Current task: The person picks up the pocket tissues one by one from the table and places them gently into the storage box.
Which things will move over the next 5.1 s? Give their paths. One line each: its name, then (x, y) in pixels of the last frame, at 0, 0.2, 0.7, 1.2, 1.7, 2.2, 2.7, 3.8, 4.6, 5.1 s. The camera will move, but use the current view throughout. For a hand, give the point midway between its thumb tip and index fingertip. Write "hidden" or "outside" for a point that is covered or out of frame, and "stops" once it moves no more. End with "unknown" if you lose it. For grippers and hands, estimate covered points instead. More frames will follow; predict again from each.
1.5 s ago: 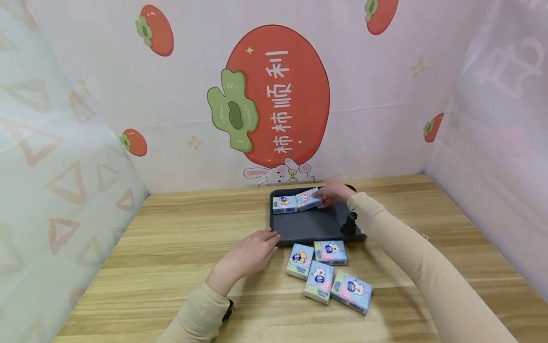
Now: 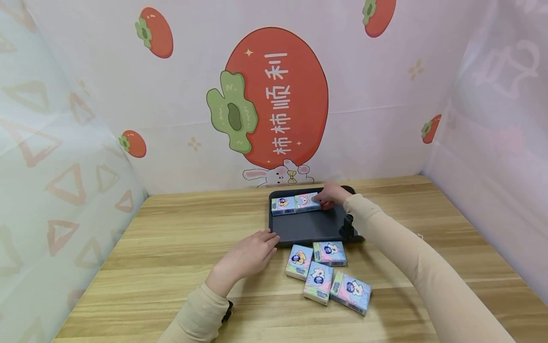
right hand: (313, 201) (313, 201) (312, 201) (313, 202) (312, 203) (315, 199) (320, 199) (327, 217) (333, 242) (341, 266)

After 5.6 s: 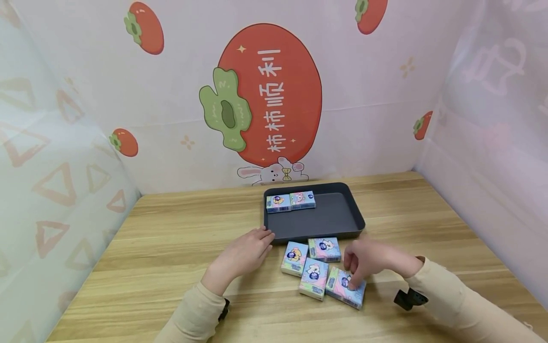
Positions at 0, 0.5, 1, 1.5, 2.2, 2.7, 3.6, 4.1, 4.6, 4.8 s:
pastel blue pocket tissue pack: (346, 287) (346, 287) (346, 287) (346, 288) (346, 276) (348, 264) (344, 239) (343, 229) (343, 220) (342, 218)
right hand: (346, 280) (345, 284) (345, 285) (346, 286) (346, 274) (346, 262) (342, 235) (342, 224) (341, 215) (341, 212)

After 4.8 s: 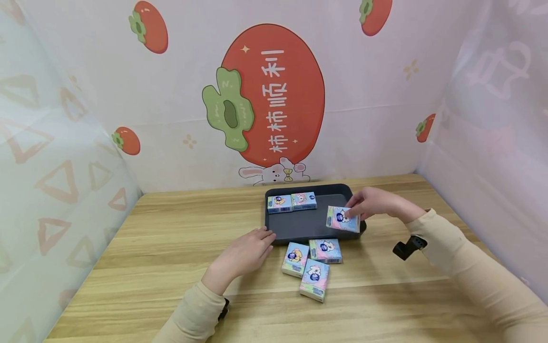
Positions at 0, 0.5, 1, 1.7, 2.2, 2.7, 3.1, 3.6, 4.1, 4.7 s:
pastel blue pocket tissue pack: (343, 219) (343, 212) (342, 206) (340, 201) (338, 198) (335, 198) (333, 199) (330, 197) stops
right hand: (342, 213) (342, 206) (341, 201) (339, 194) (337, 192) (335, 191) (332, 193) stops

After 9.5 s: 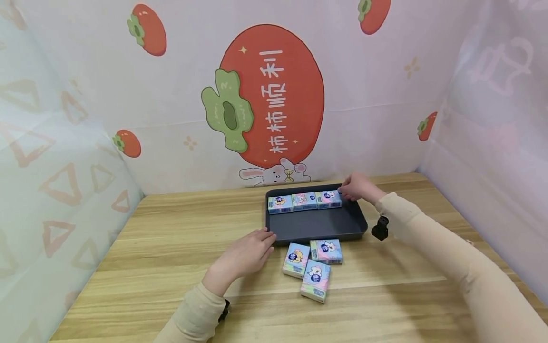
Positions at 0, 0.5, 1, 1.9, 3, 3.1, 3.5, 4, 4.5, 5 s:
right hand: (337, 191) (334, 198) (331, 206) (323, 228) (324, 249) (327, 248) (331, 248) (331, 253) stops

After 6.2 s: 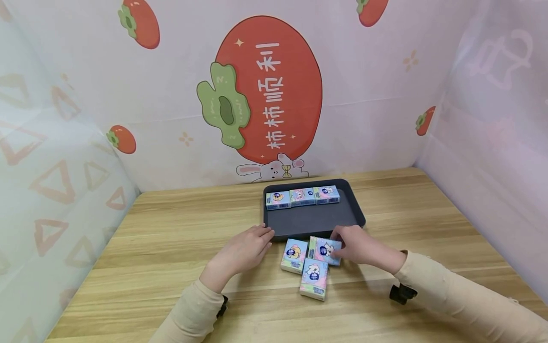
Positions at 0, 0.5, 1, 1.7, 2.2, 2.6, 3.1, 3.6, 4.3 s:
pastel blue pocket tissue pack: (325, 251) (324, 250) (324, 246) (325, 241) (326, 232) (323, 225) (318, 217) (314, 215) (310, 211)
right hand: (328, 250) (328, 247) (328, 241) (329, 234) (329, 224) (327, 218) (321, 210) (317, 207) (311, 206)

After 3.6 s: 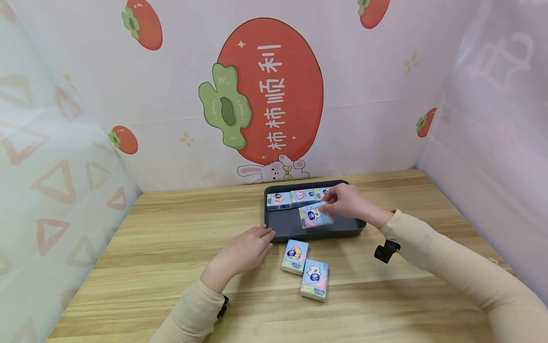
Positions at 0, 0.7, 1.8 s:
pastel blue pocket tissue pack: (315, 215) (311, 212) (298, 212)
right hand: (318, 207) (312, 207) (299, 207)

